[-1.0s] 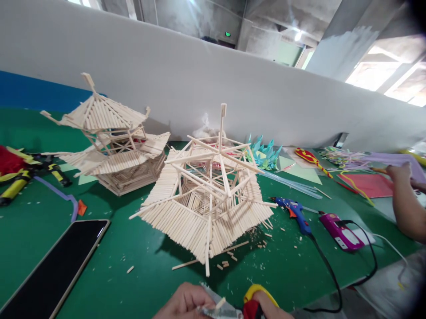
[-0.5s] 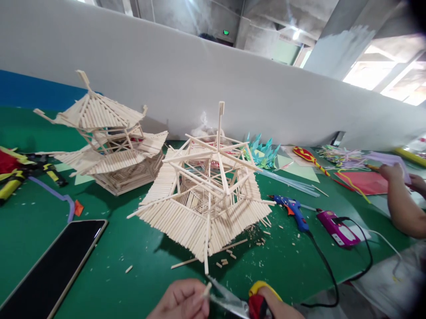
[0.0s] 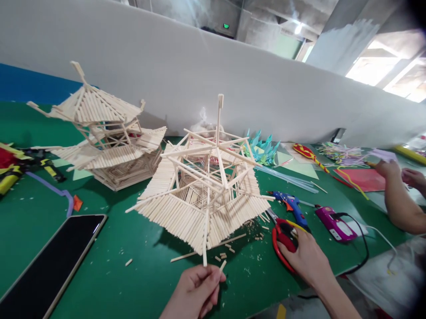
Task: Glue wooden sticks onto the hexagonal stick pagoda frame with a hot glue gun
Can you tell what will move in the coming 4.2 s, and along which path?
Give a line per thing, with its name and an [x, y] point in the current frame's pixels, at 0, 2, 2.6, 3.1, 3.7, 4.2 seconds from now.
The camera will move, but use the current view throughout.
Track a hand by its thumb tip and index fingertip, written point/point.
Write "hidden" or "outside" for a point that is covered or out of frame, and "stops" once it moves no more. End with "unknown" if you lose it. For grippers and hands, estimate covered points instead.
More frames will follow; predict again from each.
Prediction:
short wooden stick piece: [223, 266] [204, 296] hidden hidden hidden hidden
long thin wooden stick: [228, 241] [228, 241] [221, 245] [210, 249] stops
left hand: [224, 265]/[225, 282] [198, 287]/[206, 295] [183, 248]/[187, 258] [147, 240]/[151, 234] [99, 180]/[93, 181] [105, 171]/[103, 168]
right hand: [284, 239]/[292, 227] [242, 276]/[238, 280] [228, 255]/[219, 248] stops

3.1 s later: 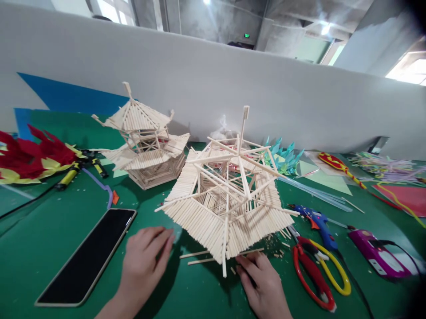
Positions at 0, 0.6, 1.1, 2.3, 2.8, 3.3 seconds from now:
small two-tier stick pagoda: [145, 144] [145, 144] [146, 146] hidden [139, 135] [140, 135]
left hand: [171, 238]/[174, 233] [136, 180]/[131, 179] [139, 171]/[137, 169] unknown

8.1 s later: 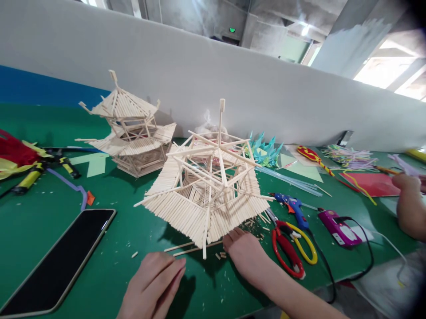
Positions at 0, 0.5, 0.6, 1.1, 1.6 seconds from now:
right hand: [230, 242]/[226, 245] [264, 259]/[255, 256] [279, 251]/[273, 248] [263, 199]/[262, 200] [232, 172]/[227, 170]

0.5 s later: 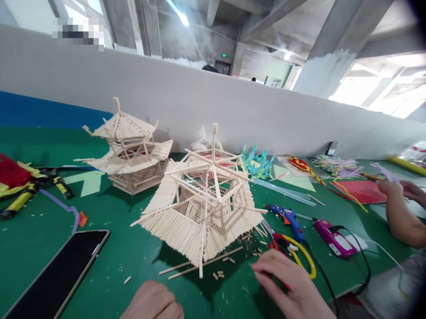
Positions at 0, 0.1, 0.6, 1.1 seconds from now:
right hand: [261, 274]/[252, 273] [274, 265]/[268, 262] [254, 214]/[253, 214] [226, 189]/[221, 188]

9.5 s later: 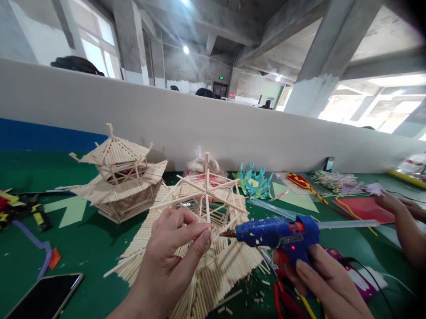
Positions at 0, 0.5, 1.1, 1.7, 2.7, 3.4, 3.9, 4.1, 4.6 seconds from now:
blue hot glue gun: [285, 237] [286, 238] [287, 239] [289, 242] [288, 242] [286, 241] [286, 241] [296, 239] [317, 240]
right hand: [294, 271]/[292, 264] [295, 269]/[295, 270] [297, 269]/[290, 263] [299, 271]/[301, 281] [298, 272]/[295, 274] [296, 271]/[296, 270] [296, 271]/[301, 273] [306, 265]/[307, 274] [327, 262]/[323, 273]

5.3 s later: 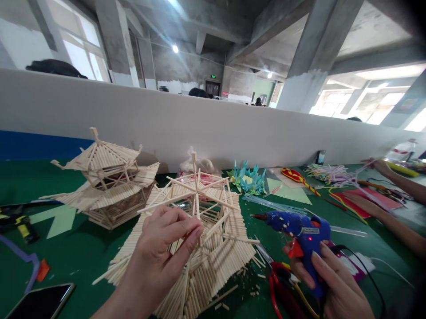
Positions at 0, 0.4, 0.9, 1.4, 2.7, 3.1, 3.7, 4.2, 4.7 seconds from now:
blue hot glue gun: [302, 230] [304, 230] [303, 233] [318, 247] [317, 247] [281, 214] [201, 184] [197, 187] [190, 188]
short wooden stick piece: [202, 227] [202, 227] [199, 244] stops
left hand: [199, 231]/[206, 234] [198, 232]/[206, 230] [151, 258]/[167, 245] unknown
right hand: [312, 254]/[313, 266] [312, 253]/[309, 262] [311, 254]/[311, 265] [327, 273]/[311, 253] [325, 273]/[313, 268] [283, 240]/[277, 237] [208, 200]/[216, 211] [206, 201]/[213, 211] [199, 203]/[201, 209]

